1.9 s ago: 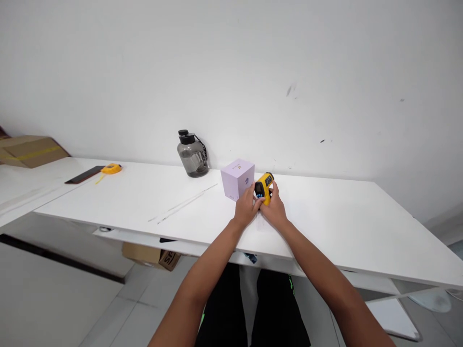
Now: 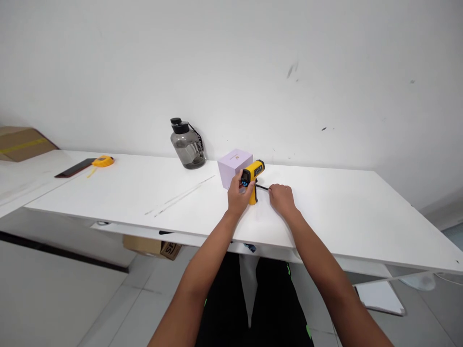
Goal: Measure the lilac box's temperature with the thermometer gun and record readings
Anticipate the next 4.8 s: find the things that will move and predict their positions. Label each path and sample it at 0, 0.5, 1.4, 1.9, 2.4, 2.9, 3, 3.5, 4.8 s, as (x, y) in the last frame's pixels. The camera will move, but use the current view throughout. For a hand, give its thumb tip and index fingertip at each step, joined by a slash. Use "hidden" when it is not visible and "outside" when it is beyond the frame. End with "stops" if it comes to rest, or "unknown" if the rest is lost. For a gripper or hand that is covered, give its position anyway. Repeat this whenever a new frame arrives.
black pen: (265, 188) (299, 225) (279, 206) stops
right hand: (270, 191)/(267, 194) (275, 201)/(272, 203) (260, 207)/(265, 216) (260, 207)/(266, 216) (261, 208)/(267, 217) stops

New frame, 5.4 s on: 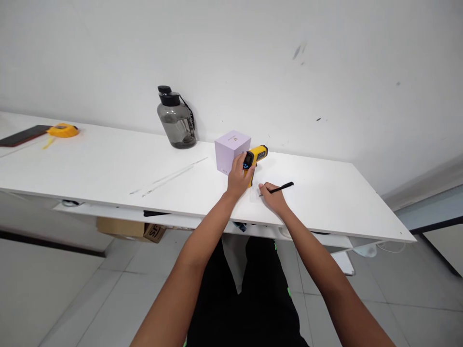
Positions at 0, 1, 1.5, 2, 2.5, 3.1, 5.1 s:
black pen: (278, 189) (270, 169) stops
left hand: (254, 166)/(246, 151) (249, 166)/(237, 151) (253, 166)/(250, 155) (245, 163)/(248, 155) (236, 159)/(219, 152) (232, 156)/(224, 157) (237, 158)/(230, 157)
right hand: (260, 184)/(264, 194) (242, 179)/(248, 159) (245, 179)/(248, 163) (245, 181)/(249, 162) (250, 170)/(253, 170) (247, 173)/(250, 173) (247, 173)/(250, 174)

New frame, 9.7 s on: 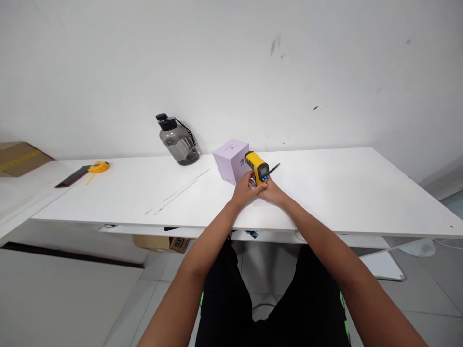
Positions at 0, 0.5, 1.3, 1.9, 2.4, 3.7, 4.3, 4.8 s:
black pen: (273, 169) (272, 171) (275, 168) (293, 210) (280, 196) stops
left hand: (265, 185)/(257, 174) (265, 185)/(257, 176) (259, 180)/(254, 176) (253, 174)/(255, 174) stops
right hand: (250, 191)/(250, 174) (279, 180)/(268, 173) (279, 171)/(278, 172) (274, 192)/(269, 181) (261, 191)/(263, 203) stops

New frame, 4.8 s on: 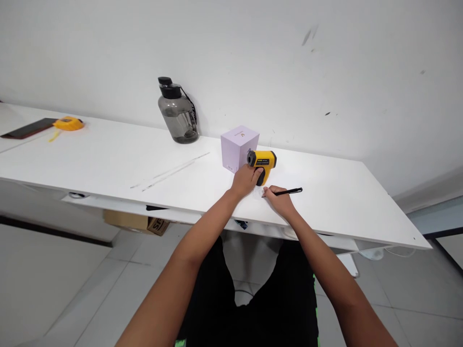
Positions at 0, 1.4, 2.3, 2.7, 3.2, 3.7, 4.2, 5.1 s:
black pen: (284, 193) (284, 190) (287, 192) (287, 192) (286, 192) (286, 192) (285, 193) (296, 198)
left hand: (261, 167)/(260, 165) (261, 167)/(258, 169) (262, 169)/(258, 170) (264, 171)/(259, 170) (265, 173)/(259, 170) (265, 173)/(258, 171) (265, 173)/(258, 170) (265, 178)/(258, 171)
right hand: (264, 188)/(263, 198) (265, 189)/(266, 199) (267, 186)/(266, 196) (267, 186)/(265, 196) (267, 186)/(265, 197) (266, 186)/(265, 197) (266, 186)/(265, 196) (287, 175)/(277, 180)

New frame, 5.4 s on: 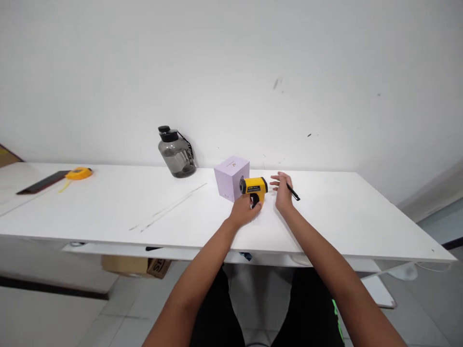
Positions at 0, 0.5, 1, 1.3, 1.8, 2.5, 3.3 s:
black pen: (292, 190) (284, 196) stops
right hand: (281, 173)/(277, 175) (270, 179)/(262, 188) (265, 181)/(256, 187) (264, 181)/(257, 187) (264, 181)/(257, 188) (267, 180)/(261, 188) (267, 180)/(262, 189)

